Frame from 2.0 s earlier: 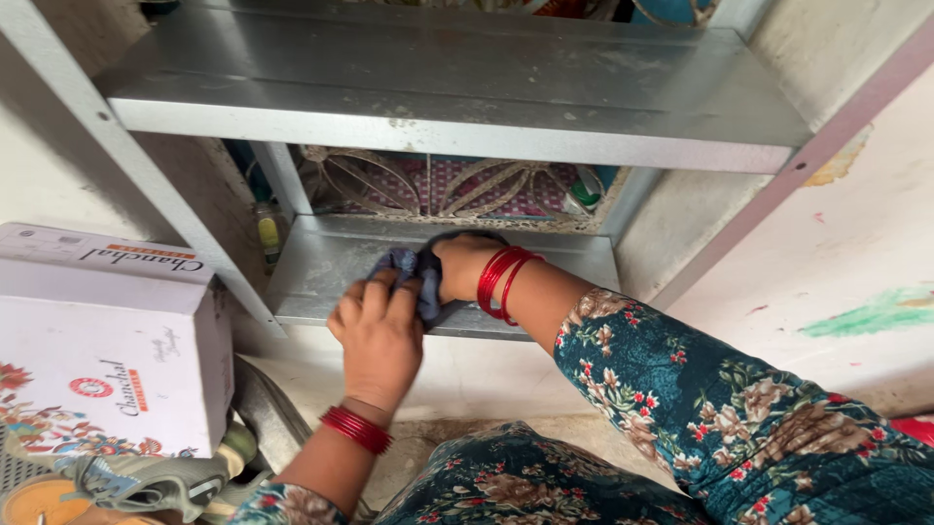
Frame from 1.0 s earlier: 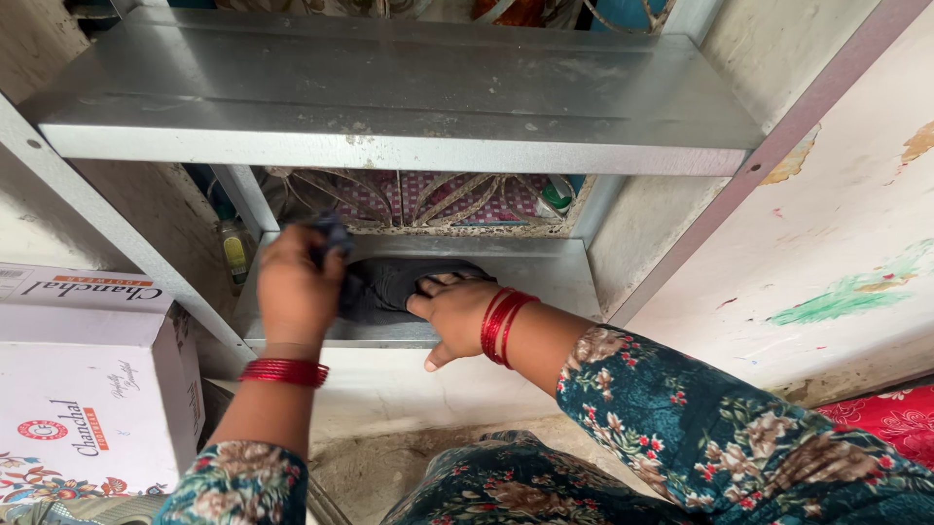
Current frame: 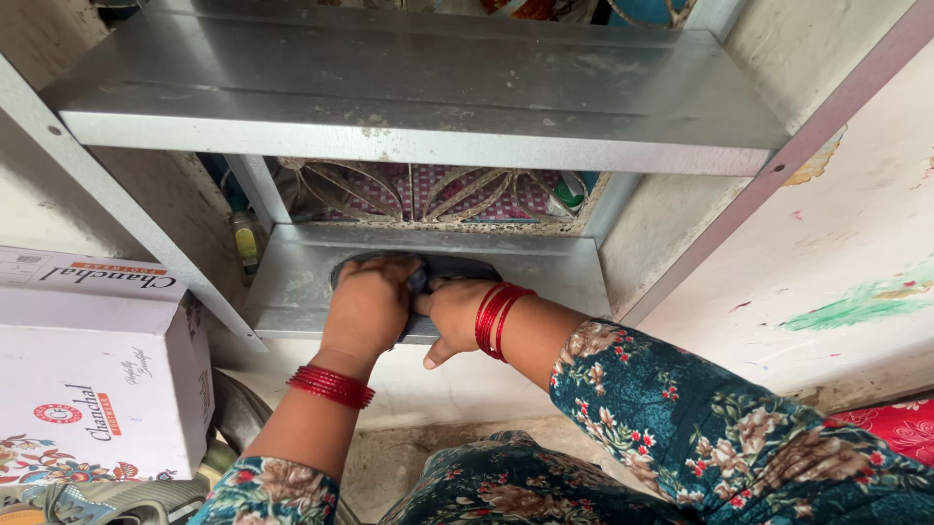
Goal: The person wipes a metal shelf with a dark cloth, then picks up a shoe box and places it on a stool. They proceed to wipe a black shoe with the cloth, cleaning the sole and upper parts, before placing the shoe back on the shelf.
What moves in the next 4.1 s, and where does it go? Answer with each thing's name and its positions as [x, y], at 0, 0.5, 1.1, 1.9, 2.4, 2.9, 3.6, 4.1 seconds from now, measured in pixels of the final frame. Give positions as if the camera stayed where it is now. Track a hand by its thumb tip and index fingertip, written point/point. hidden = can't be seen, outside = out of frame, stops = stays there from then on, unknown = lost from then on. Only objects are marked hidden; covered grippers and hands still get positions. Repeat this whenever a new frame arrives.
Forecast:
dark blue cloth: [414, 280] [385, 263] [322, 243] [356, 232] [364, 249] [349, 274] [344, 257] [346, 272]
black shoe: [420, 280] [424, 282] [415, 281] [424, 283] [424, 285] [401, 282] stops
left hand: [404, 284]/[415, 262] [370, 269]/[384, 238] [328, 260]/[334, 241] [359, 260]/[373, 235] [364, 266]/[376, 255] [329, 257]/[336, 214] [338, 262]/[346, 221] [327, 270]/[337, 234]
right hand: [432, 368]/[422, 309] [440, 365]/[426, 303] [441, 375]/[421, 302] [448, 374]/[420, 307] [438, 369]/[420, 309] [405, 312]/[416, 274] [436, 210]/[432, 257] [436, 212]/[434, 255]

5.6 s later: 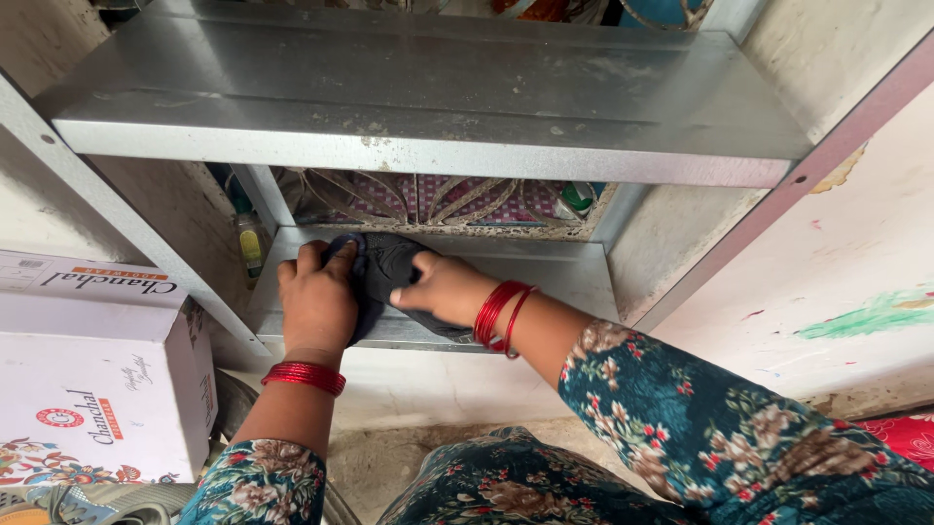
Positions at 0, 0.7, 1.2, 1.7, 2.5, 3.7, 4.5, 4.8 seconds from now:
dark blue cloth: [355, 277] [357, 282] [367, 272] [404, 268] [401, 240] [376, 284] [407, 241] [429, 246]
black shoe: [406, 280] [414, 285] [414, 288] [417, 285] [431, 285] [423, 288] [433, 299] [443, 291]
left hand: [337, 273]/[352, 245] [344, 270]/[345, 231] [354, 280]/[368, 242] [377, 298]/[403, 251] [385, 268]/[412, 235] [359, 272]/[343, 239] [391, 266]/[400, 226] [418, 277]/[437, 233]
right hand: [390, 301]/[409, 273] [423, 311]/[448, 311] [420, 315]/[422, 304] [423, 314]/[423, 300] [422, 312]/[423, 292] [436, 250]/[431, 261] [435, 247]/[425, 237] [442, 249]/[426, 243]

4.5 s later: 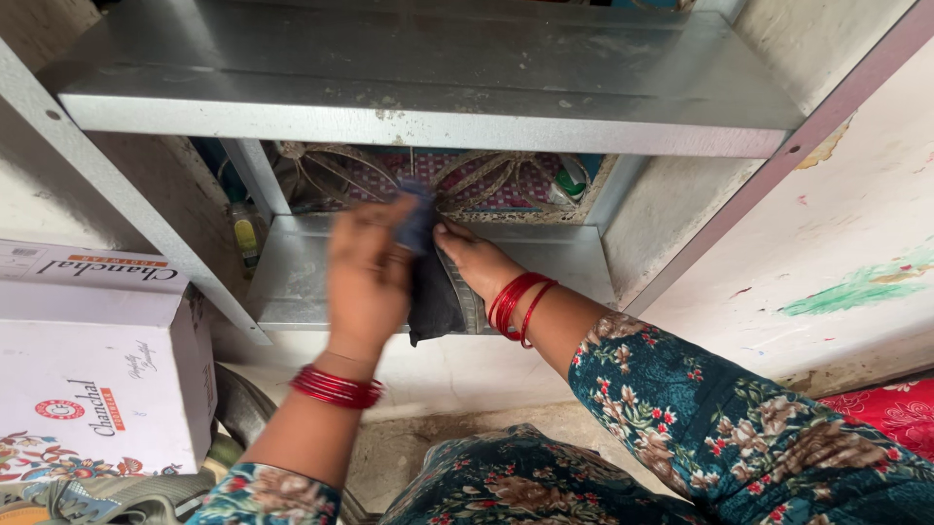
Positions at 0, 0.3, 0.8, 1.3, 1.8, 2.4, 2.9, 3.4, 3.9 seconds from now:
dark blue cloth: [413, 222] [433, 229] [379, 229] [363, 261] [447, 258] [446, 303] [444, 311] [310, 205] [354, 255]
black shoe: [435, 284] [445, 276] [433, 271] [430, 267] [440, 266] [444, 241] [448, 243] [459, 250] [462, 240]
left hand: [397, 247]/[406, 206] [422, 260]/[441, 216] [370, 221]/[376, 177] [344, 241]/[361, 211] [427, 275]/[453, 246] [411, 309]/[452, 301] [426, 322]/[447, 312] [296, 228]/[310, 206] [383, 280]/[348, 243]
right hand: [436, 233]/[425, 224] [444, 234]/[427, 229] [434, 233]/[426, 219] [434, 230]/[426, 216] [456, 229]/[447, 241] [465, 207]/[469, 217] [472, 207]/[476, 224] [492, 221]/[480, 225] [454, 291]/[472, 266]

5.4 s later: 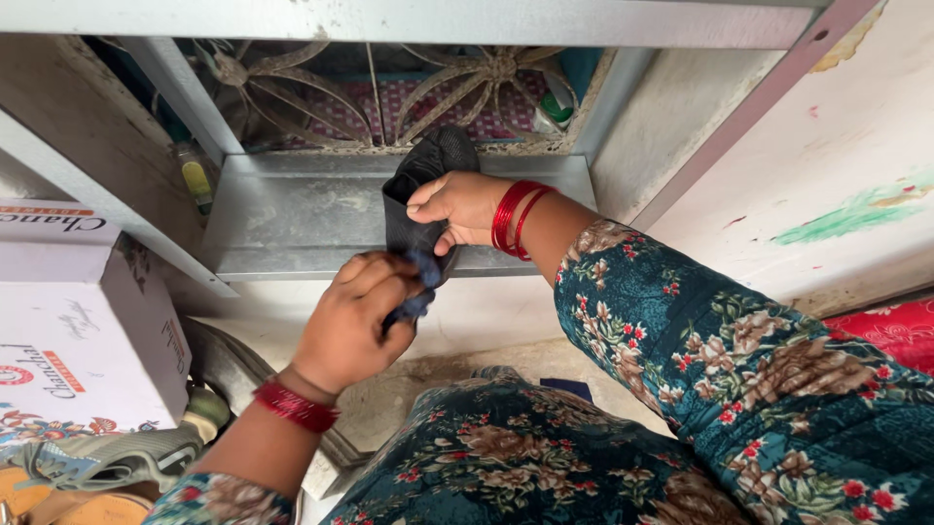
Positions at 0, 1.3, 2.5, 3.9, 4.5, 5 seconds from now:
dark blue cloth: [413, 289] [403, 222] [394, 210] [330, 172] [330, 178] [254, 178]
black shoe: [426, 201] [437, 188] [424, 195] [415, 203] [425, 189] [315, 160]
left hand: [401, 321]/[412, 292] [400, 240]/[404, 196] [390, 213]/[419, 195] [329, 180]/[331, 146] [339, 215]/[346, 180] [266, 181]/[251, 178]
right hand: [413, 213]/[406, 220] [408, 277]/[408, 205] [407, 282]/[409, 233] [400, 289]/[391, 239] [419, 237]/[410, 231] [356, 242]/[334, 225]

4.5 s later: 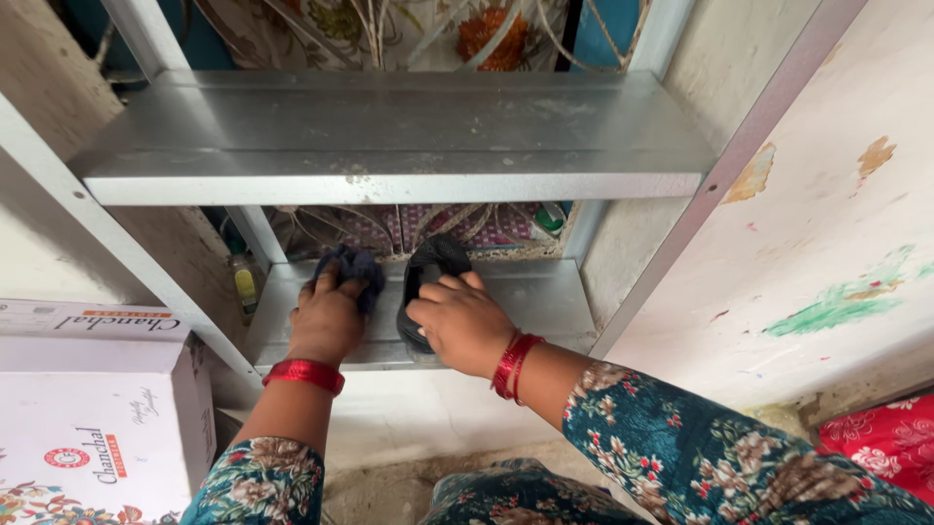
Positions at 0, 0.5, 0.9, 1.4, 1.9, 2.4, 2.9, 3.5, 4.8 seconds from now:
dark blue cloth: [352, 274] [287, 280] [238, 299] [113, 32] hidden hidden hidden hidden outside
black shoe: [433, 289] [337, 291] [277, 290] [255, 63] [328, 67] [373, 79] stops
left hand: [359, 307]/[366, 275] [296, 283]/[284, 281] [258, 304]/[219, 278] [160, 128]/[147, 32] [245, 111]/[269, 61] [214, 125]/[203, 91] [252, 115]/[240, 95] [331, 128]/[305, 116] outside
right hand: [429, 331]/[420, 326] [365, 354]/[348, 342] [316, 367]/[324, 360] [283, 145]/[229, 127] [321, 118]/[280, 26] [174, 166]/[58, 125] [210, 156]/[104, 99] [360, 137]/[333, 10] outside

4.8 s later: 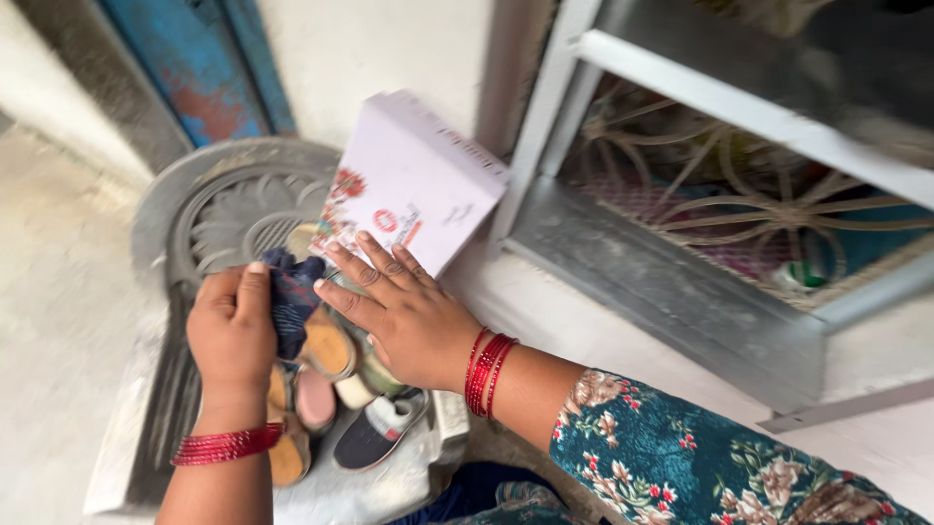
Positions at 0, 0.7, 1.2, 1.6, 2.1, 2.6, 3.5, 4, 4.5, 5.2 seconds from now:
dark blue cloth: [292, 296] [280, 474] [298, 509] [198, 486] [323, 382] [303, 396] [378, 395] [351, 398] [301, 391] hidden
white Chanchal shoe box: [412, 190] [412, 190] [412, 190] [412, 190] [412, 190] [412, 190] [426, 213] [381, 200] [359, 177] [365, 193]
tan thong sandal: [286, 435] [266, 409] [283, 425] [236, 421] [213, 413] stops
tan thong sandal: [324, 341] [324, 341] [324, 341] [324, 341] [312, 323] [295, 321] [207, 369] stops
grey lace-up sneaker: hidden [322, 280] [322, 280] [322, 280] [322, 280] [322, 280] [343, 294] [302, 318] [219, 289] [112, 291]
left hand: [255, 266]/[258, 275] [283, 444]/[260, 424] [304, 487]/[301, 477] [265, 475]/[262, 453] [317, 340]/[277, 319] [292, 336]/[299, 316] [388, 362]/[373, 346] [339, 360]/[326, 365] [266, 370]/[264, 363] [72, 382]/[90, 377]
right hand: [376, 334]/[321, 285] [338, 394]/[293, 363] [340, 399]/[301, 362] [348, 397]/[317, 361] [378, 367]/[366, 336] [389, 374]/[376, 337] [432, 320]/[460, 296] [398, 262]/[415, 241] [373, 240]/[427, 207] [387, 261]/[440, 212]

